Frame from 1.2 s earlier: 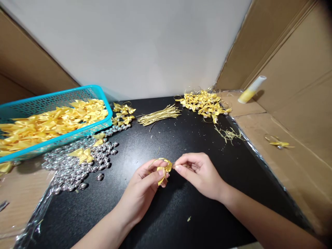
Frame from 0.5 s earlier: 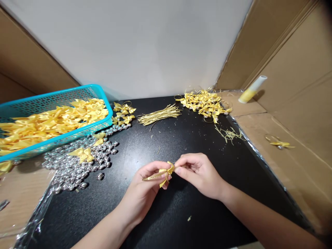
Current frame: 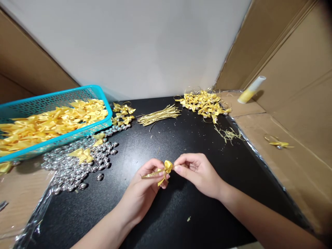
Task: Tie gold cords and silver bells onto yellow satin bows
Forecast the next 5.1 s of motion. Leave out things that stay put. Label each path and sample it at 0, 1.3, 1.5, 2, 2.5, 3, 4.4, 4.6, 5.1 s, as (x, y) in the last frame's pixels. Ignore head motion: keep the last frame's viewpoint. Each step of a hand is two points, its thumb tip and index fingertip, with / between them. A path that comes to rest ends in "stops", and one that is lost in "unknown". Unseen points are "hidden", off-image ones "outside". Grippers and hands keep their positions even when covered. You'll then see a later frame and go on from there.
left hand: (169, 173)/(163, 171) (168, 173)/(162, 172) (170, 173)/(165, 173) (169, 173)/(167, 172) (171, 174)/(167, 173) (171, 175)/(167, 176) (172, 177)/(166, 179) stops
right hand: (174, 169)/(173, 173) (177, 167)/(174, 174) (178, 168)/(174, 175) (175, 170)/(173, 177) (174, 170)/(172, 176) (178, 169)/(174, 176) stops

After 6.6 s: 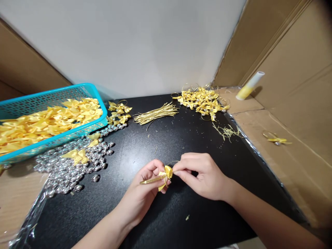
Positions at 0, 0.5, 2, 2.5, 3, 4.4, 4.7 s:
left hand: (171, 178)/(163, 178) (170, 175)/(162, 176) (169, 174)/(167, 172) (169, 173)/(164, 170) (168, 174)/(164, 174) (166, 173)/(165, 164) (166, 173)/(165, 165)

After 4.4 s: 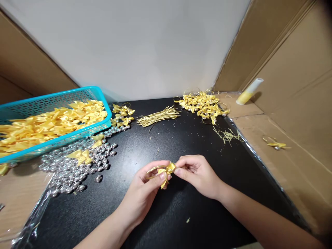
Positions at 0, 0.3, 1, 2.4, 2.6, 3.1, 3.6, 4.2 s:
left hand: (169, 174)/(168, 165) (168, 174)/(167, 167) (170, 175)/(166, 173) (169, 174)/(165, 170) (169, 175)/(164, 173) (168, 173)/(163, 172) (170, 174)/(166, 170) (168, 173)/(165, 168)

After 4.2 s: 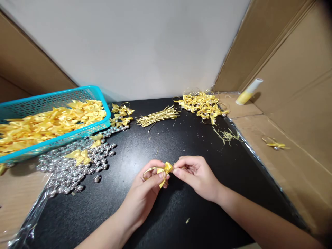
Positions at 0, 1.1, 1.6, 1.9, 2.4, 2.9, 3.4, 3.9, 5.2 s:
yellow satin bow with gold cord and bell: (165, 171) (166, 173) (165, 173) (165, 174) (165, 173) (166, 174) (166, 175) (167, 176) (166, 177)
left hand: (168, 173)/(164, 168) (168, 176)/(163, 176) (170, 175)/(164, 175) (169, 176)/(163, 176) (169, 175)/(163, 176) (170, 176)/(164, 176) (171, 177)/(163, 180) (171, 178)/(164, 180) (171, 178)/(161, 180)

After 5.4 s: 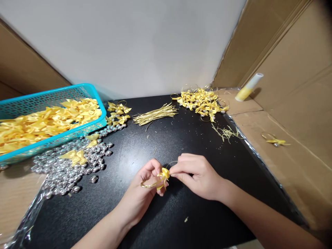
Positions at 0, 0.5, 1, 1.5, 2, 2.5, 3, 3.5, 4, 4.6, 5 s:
yellow satin bow with gold cord and bell: (164, 176) (164, 173) (163, 170) stops
left hand: (169, 178)/(159, 177) (170, 175)/(158, 174) (165, 172)/(156, 174) (166, 171)/(164, 171) (165, 172)/(163, 171) (165, 172)/(163, 172) (166, 172)/(164, 172) (165, 172)/(164, 170) (164, 172)/(160, 174) (165, 170)/(159, 166) (165, 171)/(159, 169)

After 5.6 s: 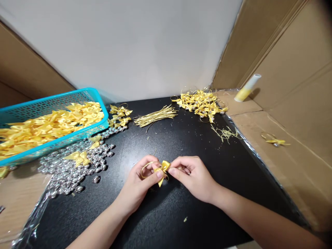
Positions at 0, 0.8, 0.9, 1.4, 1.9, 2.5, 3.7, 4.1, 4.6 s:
left hand: (164, 172)/(159, 170) (164, 171)/(159, 174) (164, 171)/(159, 174) (163, 171)/(158, 172) (164, 172)/(158, 173) (164, 171)/(158, 173) (164, 173)/(162, 173) (165, 173)/(163, 173) (165, 173)/(164, 174)

